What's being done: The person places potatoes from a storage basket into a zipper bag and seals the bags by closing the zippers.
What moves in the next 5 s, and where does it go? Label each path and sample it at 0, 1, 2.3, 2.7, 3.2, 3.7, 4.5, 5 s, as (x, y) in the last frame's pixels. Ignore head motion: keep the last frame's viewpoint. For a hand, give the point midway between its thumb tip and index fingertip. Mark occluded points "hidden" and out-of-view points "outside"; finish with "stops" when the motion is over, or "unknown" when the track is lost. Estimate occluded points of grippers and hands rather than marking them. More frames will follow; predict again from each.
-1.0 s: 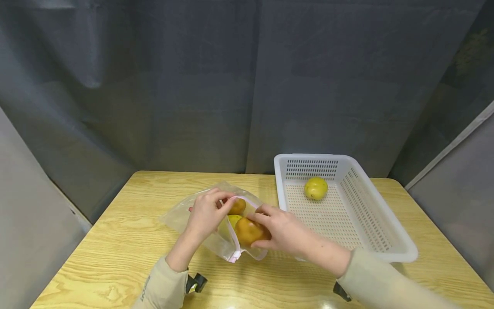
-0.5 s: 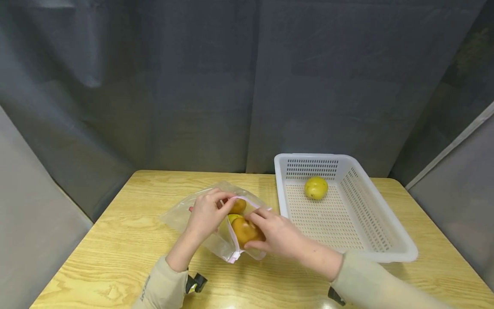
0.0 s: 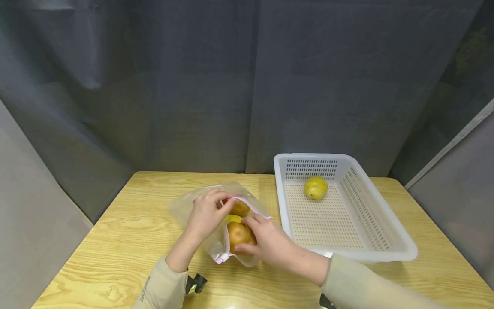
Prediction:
brown potato: (242, 235) (235, 227) (231, 228) (228, 228) (221, 226) hidden hidden hidden
right hand: (245, 233) (240, 231) (240, 229) (236, 224) (229, 228) (247, 231) (271, 219) unknown

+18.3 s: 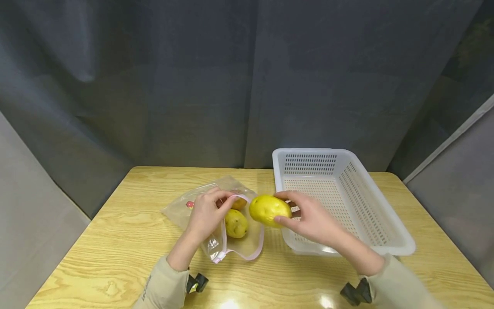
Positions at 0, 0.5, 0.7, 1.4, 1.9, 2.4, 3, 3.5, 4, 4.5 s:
yellow potato: (269, 210) (256, 226) (252, 229) (245, 225) (241, 219) (239, 213) (237, 209) stops
right hand: (280, 207) (267, 222) (263, 224) (253, 223) (251, 219) (247, 217) (248, 216) (251, 214) (267, 205) (269, 201)

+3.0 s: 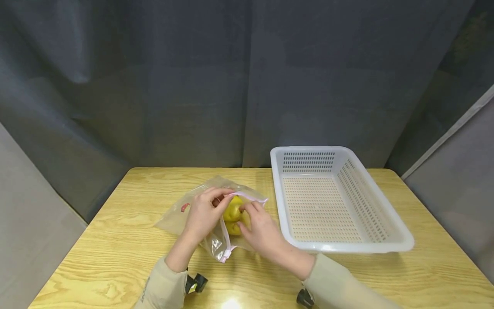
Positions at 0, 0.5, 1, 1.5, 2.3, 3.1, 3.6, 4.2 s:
left hand: (241, 193) (236, 190) (233, 189) (234, 191) (232, 201) (229, 227) (237, 251) (235, 247)
right hand: (247, 215) (250, 213) (266, 204) (267, 200) stops

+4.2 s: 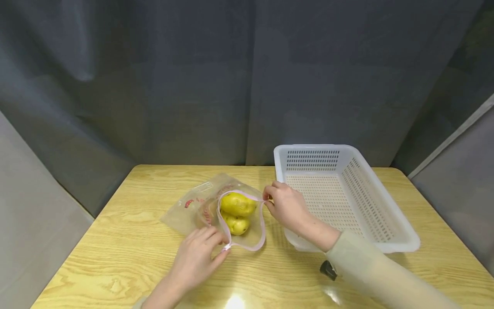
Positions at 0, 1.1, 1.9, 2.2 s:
clear zipper bag with pink seal: (219, 213) (223, 211) (226, 203) (226, 196)
brown potato: (209, 213) hidden (209, 204) (208, 200)
yellow potato: (238, 204) (226, 199) (220, 194) (220, 192)
left hand: (237, 245) (210, 222) (196, 205) (189, 195)
right hand: (273, 200) (278, 198) (284, 189) (285, 184)

